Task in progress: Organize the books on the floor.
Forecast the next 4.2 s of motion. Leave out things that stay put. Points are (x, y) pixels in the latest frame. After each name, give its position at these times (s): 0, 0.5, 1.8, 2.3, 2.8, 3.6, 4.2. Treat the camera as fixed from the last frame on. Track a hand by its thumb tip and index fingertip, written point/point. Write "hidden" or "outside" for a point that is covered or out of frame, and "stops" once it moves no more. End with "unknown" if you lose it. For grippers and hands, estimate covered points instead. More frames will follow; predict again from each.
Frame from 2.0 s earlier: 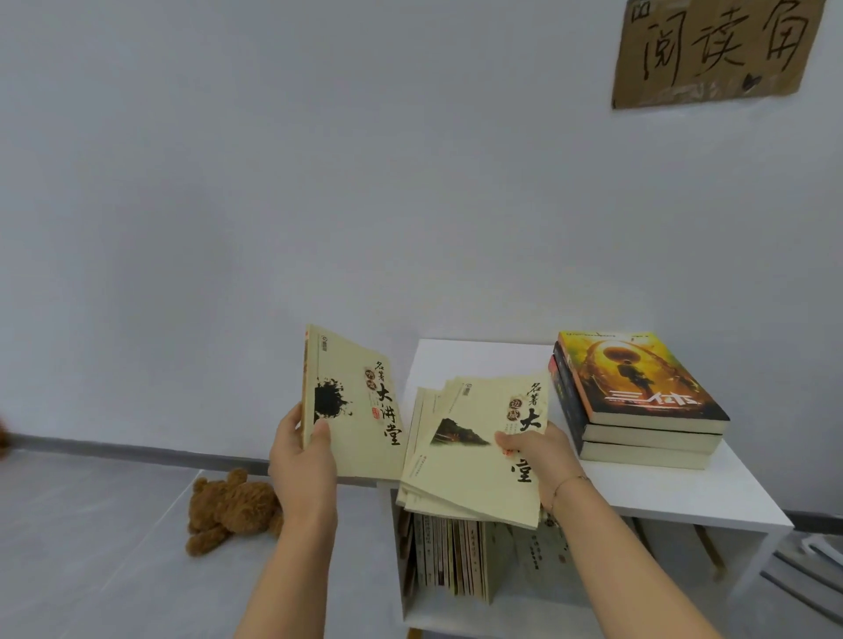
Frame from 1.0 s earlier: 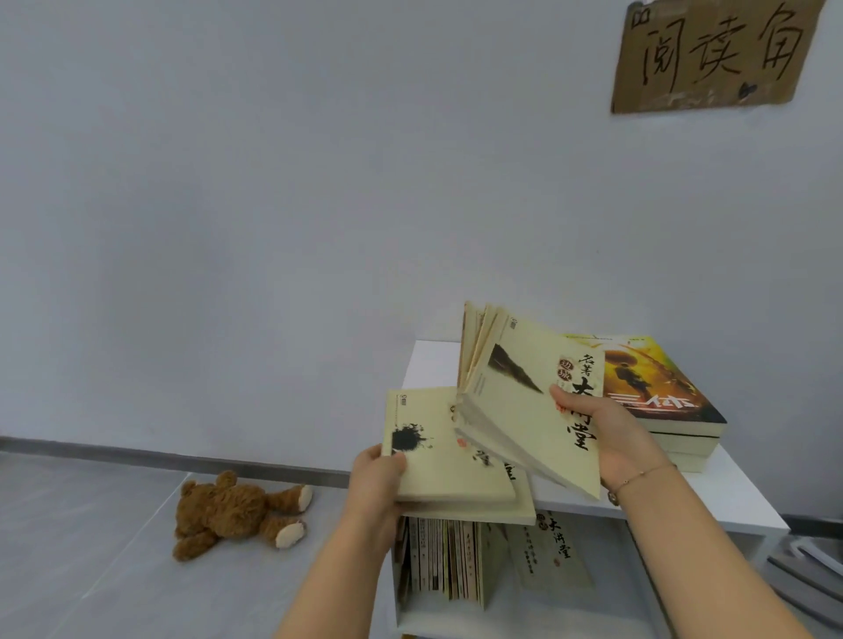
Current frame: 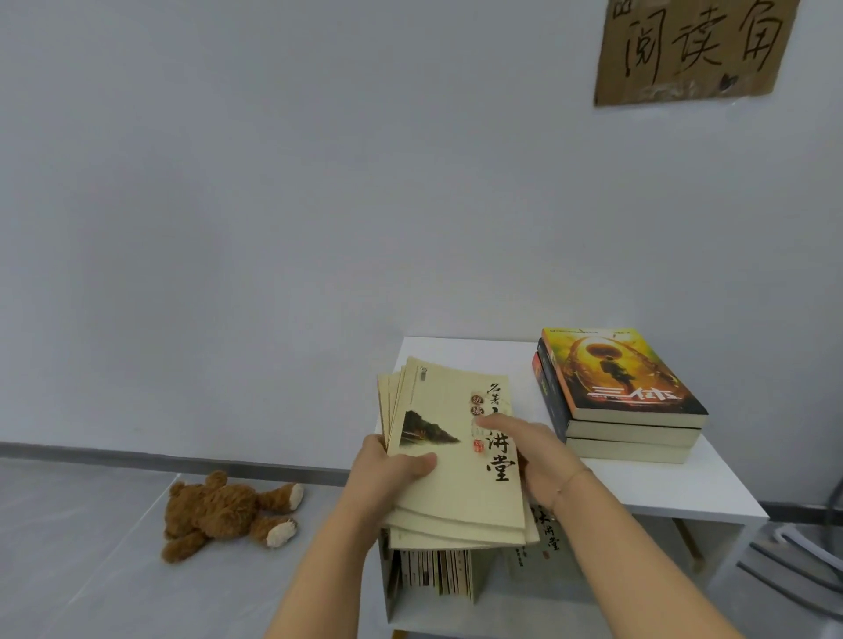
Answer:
cream books with mountain cover: (456, 448) (470, 368) (478, 395) (469, 477) (533, 514) outside outside
left hand: (435, 456)/(406, 440) (453, 394)/(415, 347) (463, 399)/(432, 378) (449, 431)/(452, 448) (523, 494)/(515, 476) (543, 604)/outside (535, 596)/(520, 631)
right hand: (471, 426)/(471, 427) (473, 378)/(496, 333) (500, 373)/(500, 358) (497, 433)/(458, 430) (551, 468)/(506, 463) outside outside

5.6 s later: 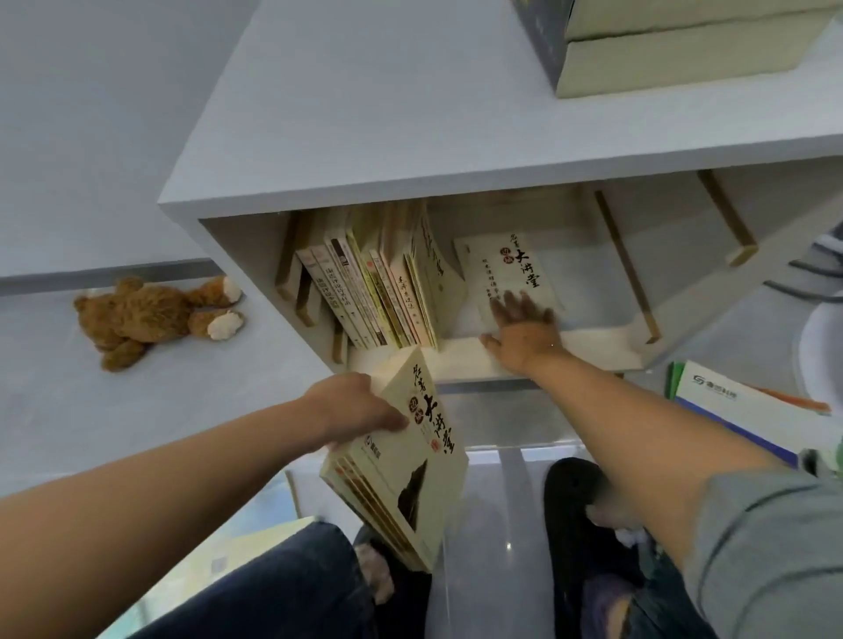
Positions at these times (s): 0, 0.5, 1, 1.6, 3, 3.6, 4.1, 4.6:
cream books with mountain cover: (402, 461) (396, 447) (386, 432) (395, 443) (385, 420) (459, 300) (436, 284) (421, 275)
thin cream calligraphy booklet: (504, 274) (527, 294) (445, 281) (423, 260) hidden hidden hidden hidden
bunch of thin books with orange cover: (419, 277) (419, 277) (419, 277) (414, 269) (463, 281) (542, 304) (502, 293) (478, 293)
left hand: (406, 421)/(388, 406) (401, 417)/(384, 403) (386, 407)/(372, 393) (395, 417)/(379, 397) (390, 397)/(372, 374) (479, 270)/(448, 275) (438, 236)/(427, 218) (417, 295)/(409, 203)
right hand: (484, 334)/(495, 297) (519, 336)/(525, 304) (465, 312)/(456, 290) (400, 308)/(420, 270) (455, 249)/(482, 233) (548, 271)/(586, 241) (492, 265)/(518, 251) (478, 255)/(494, 250)

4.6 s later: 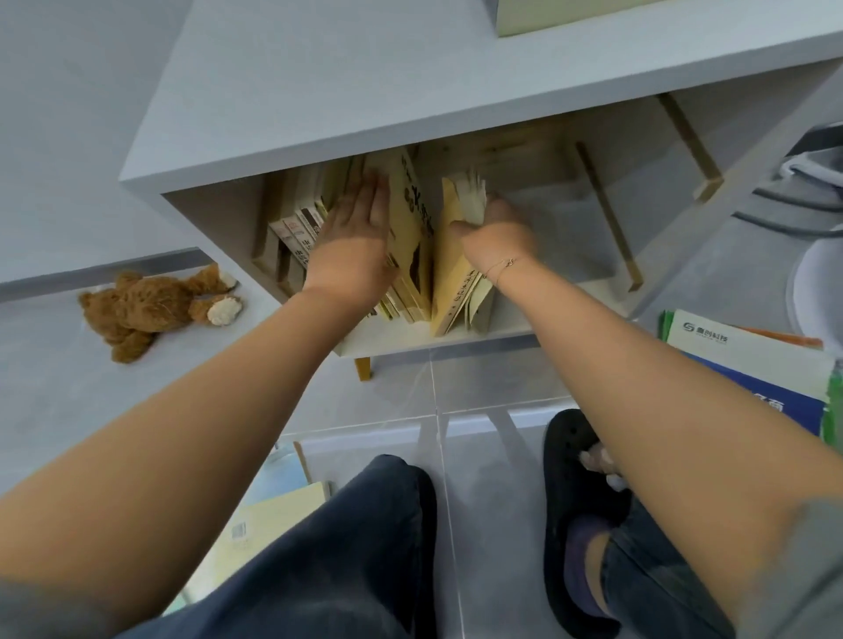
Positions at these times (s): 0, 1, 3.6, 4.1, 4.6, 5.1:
cream books with mountain cover: (403, 244) (392, 243) (380, 205) stops
thin cream calligraphy booklet: hidden (449, 233) (446, 246) (433, 215) (434, 214) (441, 233)
bunch of thin books with orange cover: (460, 257) (426, 252) (425, 270) stops
left hand: (395, 262)/(378, 170) (403, 259)/(401, 194) unknown
right hand: (452, 217)/(470, 211) (420, 323)/(440, 229) (427, 306)/(444, 255) (429, 300)/(441, 242) (432, 298)/(444, 243) (444, 319)/(453, 286)

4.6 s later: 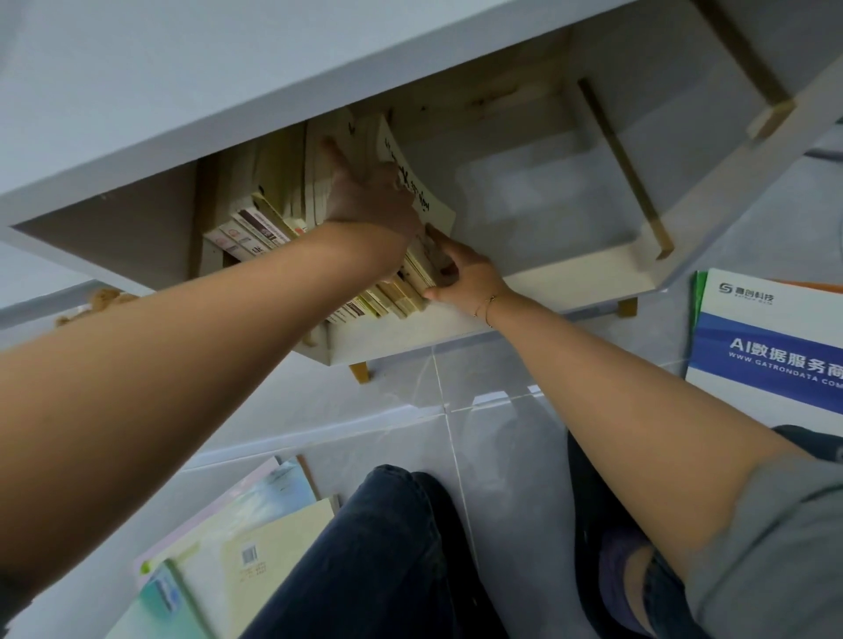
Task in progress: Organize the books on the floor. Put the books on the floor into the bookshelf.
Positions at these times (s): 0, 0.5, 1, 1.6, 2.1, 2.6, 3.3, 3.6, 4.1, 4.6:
thin cream calligraphy booklet: (416, 191) (426, 213) (426, 213) hidden hidden hidden hidden hidden hidden hidden
cream Dream of the Red Chamber book: (270, 560) (270, 560) (270, 560) (300, 624) (291, 620) (171, 541) (254, 488) (245, 455) (193, 439) (193, 439)
blue physics textbook with spiral picture: hidden hidden outside outside outside outside outside outside outside (213, 568)
left hand: (389, 275)/(408, 220) (383, 264)/(423, 213) (219, 523)/(229, 493) (277, 616)/(224, 622) (249, 610)/(224, 594) (163, 555)/(164, 543) outside (285, 633)/outside outside (199, 524)/(220, 520)
right hand: (424, 290)/(431, 224) (439, 317)/(446, 275) (305, 444)/(307, 423) (312, 561)/(312, 549) (307, 548)/(310, 546) (317, 450)/(295, 511) (316, 454)/(308, 447) (302, 446)/(308, 420) (272, 548)/(261, 539) (246, 500)/(251, 510)

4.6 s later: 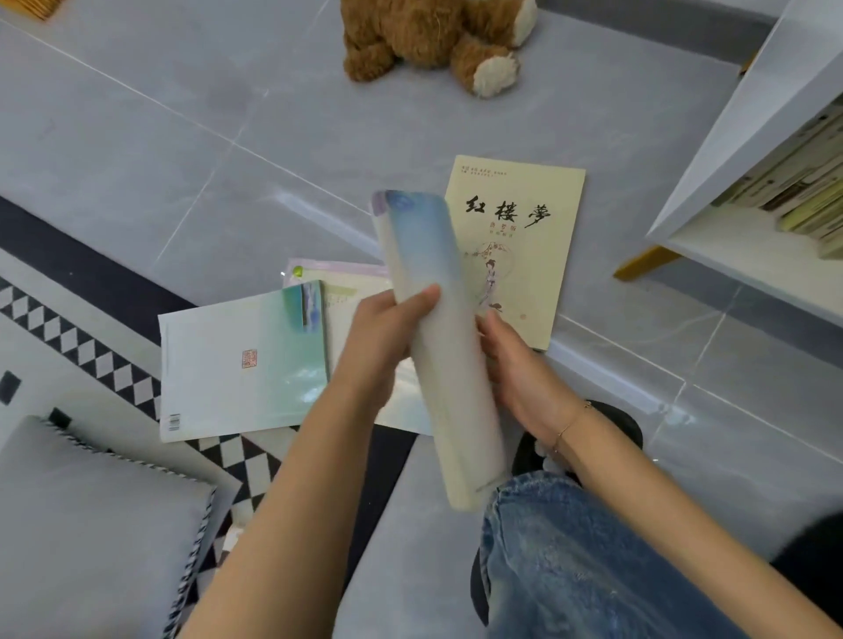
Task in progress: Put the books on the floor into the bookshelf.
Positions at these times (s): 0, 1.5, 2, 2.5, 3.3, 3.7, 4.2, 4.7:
blue physics textbook with spiral picture: (441, 349) (549, 269) (549, 269) (549, 269) (549, 269) hidden hidden hidden
green physics textbook: (244, 361) (346, 311) (396, 307) (444, 353) (514, 278) stops
blue physics textbook with snowy trees: (353, 316) (353, 316) (353, 316) (353, 316) (320, 331) (423, 254) (431, 342) (389, 343)
left hand: (435, 292)/(442, 302) (272, 324)/(327, 284) (333, 261)/(392, 258) (340, 325)/(318, 301) (287, 361)/(271, 353) (372, 319)/(373, 316) (392, 432)/(361, 379) (335, 382)/(331, 365)
right hand: (483, 306)/(454, 313) (471, 355)/(500, 275) (438, 314)/(440, 266) (494, 325)/(487, 314) (471, 370)/(458, 336) (508, 298)/(471, 317) (498, 345)/(490, 315) (492, 373)/(478, 359)

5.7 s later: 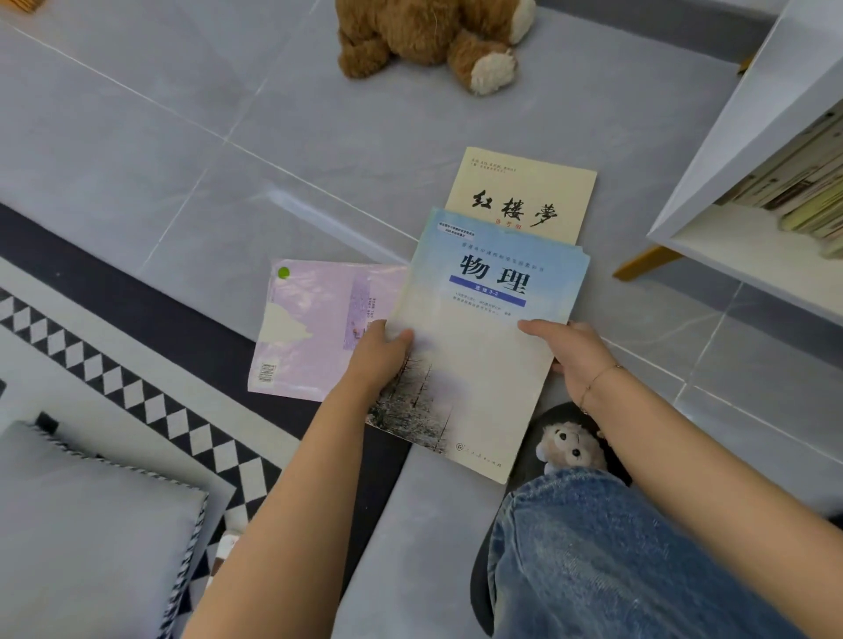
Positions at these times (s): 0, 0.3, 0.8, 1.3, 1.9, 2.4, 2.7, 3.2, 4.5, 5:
purple chemistry textbook: (323, 327) (323, 327) (309, 304) (480, 319) (458, 337) (473, 341) (483, 332) (369, 32) hidden hidden
left hand: (407, 329)/(401, 328) (346, 374)/(309, 375) (306, 331)/(292, 326) (427, 343)/(425, 348) (407, 333)/(382, 313) (438, 321)/(411, 315) (437, 313)/(413, 314) (110, 68)/(134, 31) unknown
right hand: (518, 327)/(522, 319) (524, 326)/(565, 282) (470, 352)/(480, 311) (588, 264)/(523, 269) (502, 385)/(510, 348) (523, 333)/(534, 326) (521, 327)/(530, 319) unknown

